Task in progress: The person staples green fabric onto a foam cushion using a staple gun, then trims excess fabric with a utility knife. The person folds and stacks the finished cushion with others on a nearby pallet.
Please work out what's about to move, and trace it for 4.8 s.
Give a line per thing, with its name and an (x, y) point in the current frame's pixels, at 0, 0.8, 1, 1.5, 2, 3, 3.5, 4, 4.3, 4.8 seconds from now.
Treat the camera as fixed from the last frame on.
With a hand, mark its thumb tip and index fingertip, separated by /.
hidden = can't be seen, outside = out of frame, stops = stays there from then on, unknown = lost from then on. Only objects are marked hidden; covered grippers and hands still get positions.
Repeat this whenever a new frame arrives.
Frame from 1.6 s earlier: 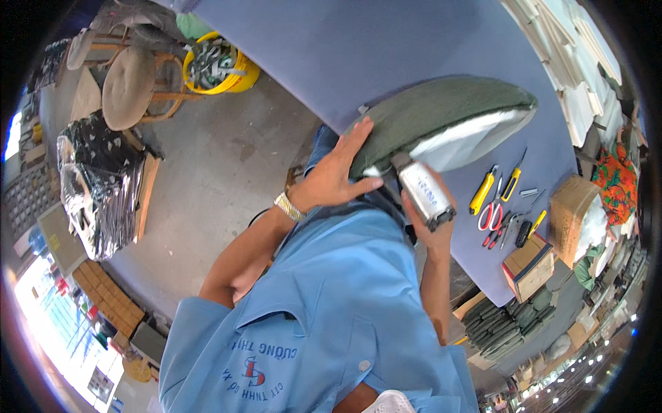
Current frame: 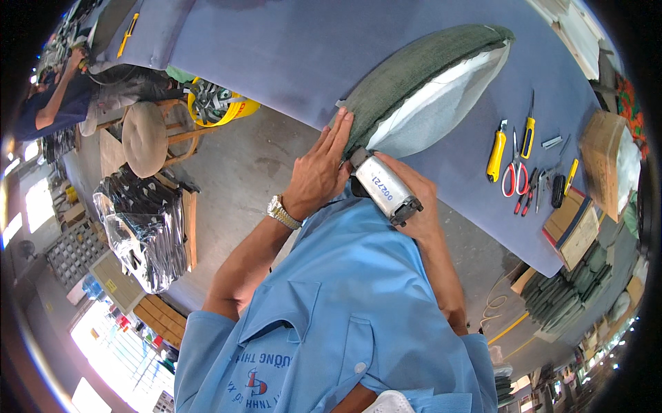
green fabric-covered cushion: (426, 88) (421, 91) (422, 88) (419, 100) (422, 114) (430, 45) (431, 74) (433, 87) (432, 83) (446, 72)
silver pneumatic staple gun: (384, 187) (375, 192) (374, 187) (406, 204) (449, 186) (461, 163) stops
left hand: (346, 165)/(345, 113) (344, 164)/(333, 112) (343, 160)/(338, 111) (364, 166)/(335, 121) (386, 179)/(370, 128) outside unknown
right hand: (375, 198)/(380, 153) (372, 195)/(374, 155) (370, 193)/(372, 152) (406, 210)/(411, 171) (474, 140)/(475, 130) (402, 81)/(387, 22) (376, 78)/(384, 74) (386, 91)/(391, 93) (387, 85)/(392, 88) (401, 60)/(396, 63)

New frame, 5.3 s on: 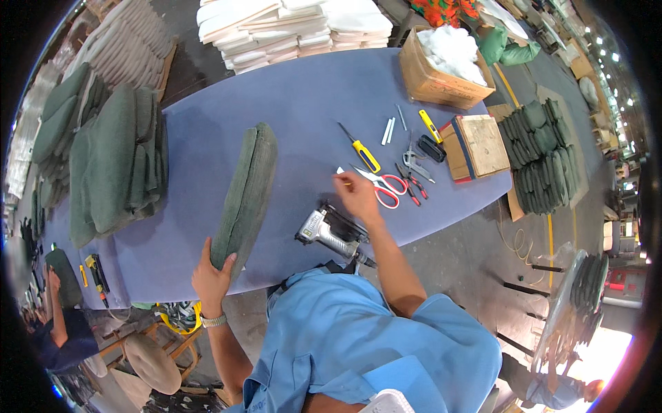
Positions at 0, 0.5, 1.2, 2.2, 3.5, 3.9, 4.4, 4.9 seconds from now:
green fabric-covered cushion: (244, 196) (253, 192) (265, 218) (260, 209) stops
large yellow utility knife: (344, 178) (349, 189) (313, 185) (337, 189) (302, 178) (303, 174) (298, 167) (289, 160)
left hand: (236, 256)/(208, 239) (262, 244)/(238, 233) (256, 218)/(252, 205) (282, 227)/(277, 201) (253, 164)/(256, 148) (277, 137)/(265, 132) (271, 135)/(267, 138) (269, 136)/(267, 141)
right hand: (335, 182)/(336, 177) (342, 185)/(351, 178) (323, 171)/(307, 163) (325, 174)/(329, 163) (287, 165)/(304, 153) (291, 155)/(304, 148) (285, 152)/(295, 139) (277, 148)/(287, 134)

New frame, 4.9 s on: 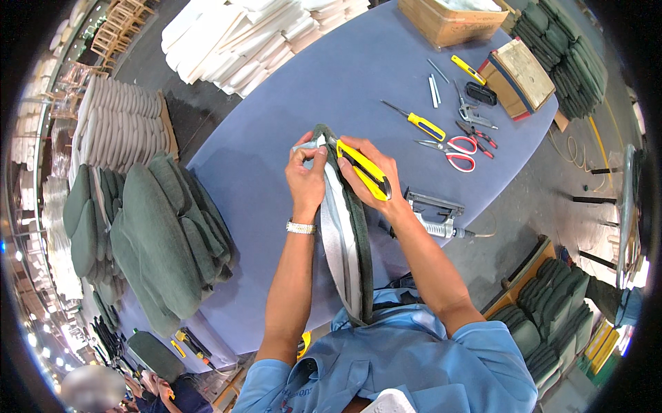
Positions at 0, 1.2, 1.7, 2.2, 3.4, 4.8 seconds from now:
green fabric-covered cushion: (345, 227) (345, 226) (344, 225) (344, 227) (340, 214) (348, 230)
large yellow utility knife: (363, 169) (363, 183) (372, 202) (387, 251) (388, 245) (400, 286)
strip of excess fabric: hidden hidden hidden hidden (302, 221) (329, 230)
left hand: (323, 149)/(322, 154) (320, 144)/(316, 153) (318, 142)/(315, 151) (318, 136)/(315, 140) (337, 236)/(343, 221) (323, 201)/(330, 218)
right hand: (342, 161)/(345, 141) (345, 175)/(346, 154) (352, 195)/(354, 174) (368, 244)/(371, 221) (366, 249)/(364, 231) (379, 285)/(377, 264)

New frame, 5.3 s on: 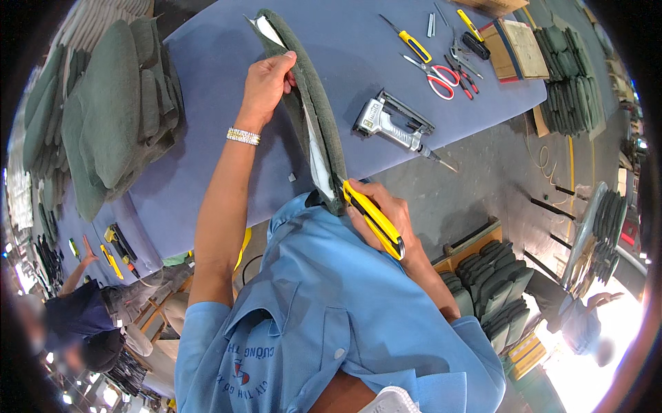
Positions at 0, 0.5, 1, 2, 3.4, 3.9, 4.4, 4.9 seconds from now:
green fabric-covered cushion: (312, 116) (312, 110) (317, 105) (317, 105) (273, 133) (261, 116) (264, 113) (277, 127)
large yellow utility knife: (373, 219) (381, 229) (430, 139) (434, 98) (411, 75) stops
strip of excess fabric: (300, 108) (291, 98) (220, 197) hidden hidden hidden hidden hidden
left hand: (296, 54)/(295, 74) (273, 37)/(283, 57) (228, 220)/(231, 234) (231, 203)/(226, 200) (226, 200)/(223, 194) (205, 169)/(201, 168) (206, 170)/(201, 164) (229, 184)/(225, 185)
right hand: (350, 210)/(354, 182) (358, 221)/(360, 195) (409, 126)/(411, 103) (419, 106)/(433, 101) (388, 129)/(386, 124) (391, 119)/(392, 111) (380, 108)/(378, 103) (379, 87)/(377, 84)

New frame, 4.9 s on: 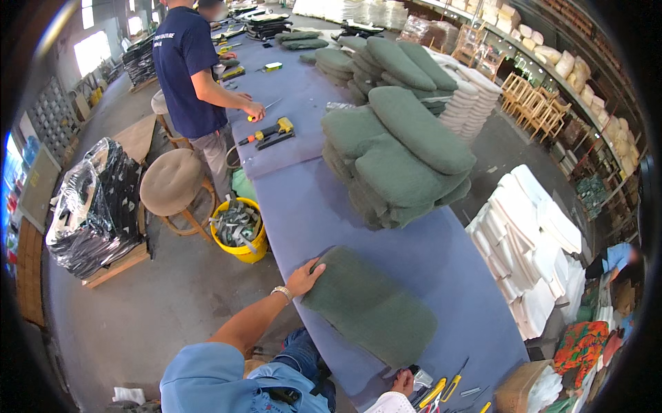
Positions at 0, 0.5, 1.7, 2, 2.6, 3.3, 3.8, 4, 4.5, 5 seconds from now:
green fabric-covered cushion: (369, 305) (365, 305) (349, 314) (347, 310) (360, 299) (362, 307) (354, 315) (354, 313) (350, 305) (364, 302)
left hand: (325, 267)/(320, 259) (322, 272)/(317, 267) (279, 294)/(283, 275) (270, 274)/(282, 256) (279, 256)/(301, 254) (314, 320)/(314, 291) (314, 329)/(314, 307) (312, 329)/(314, 308) (310, 316)/(307, 297) (301, 312)/(302, 302)
right hand: (407, 374)/(408, 371) (428, 337)/(432, 341) (407, 340)/(420, 328) (411, 334)/(418, 323) (420, 344)/(433, 330) (403, 341)/(400, 336) (315, 313)/(323, 324) (317, 306)/(322, 322) (312, 308)/(312, 315) (310, 310)/(311, 311)

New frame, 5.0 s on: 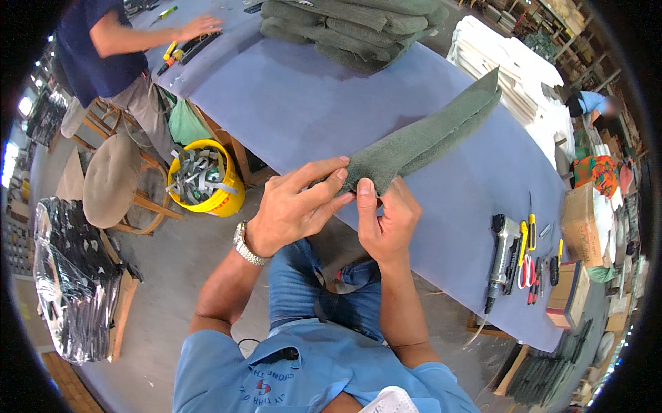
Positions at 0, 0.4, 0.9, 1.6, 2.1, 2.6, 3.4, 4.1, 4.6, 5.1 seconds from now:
green fabric-covered cushion: (424, 139) (410, 158) (421, 163) (438, 167) (433, 162) (468, 167) (422, 143) (402, 145) (399, 163) (405, 167)
left hand: (346, 200)/(342, 177) (354, 222)/(336, 172) (355, 228)/(344, 181) unknown
right hand: (361, 183)/(361, 186) (361, 205)/(359, 197) (374, 211)/(370, 200) (372, 211)/(373, 210) (371, 209)/(374, 216) (397, 204)/(403, 210) (327, 144)/(326, 128) (310, 130)/(311, 119) (295, 146)/(300, 135) (294, 147)/(299, 137)

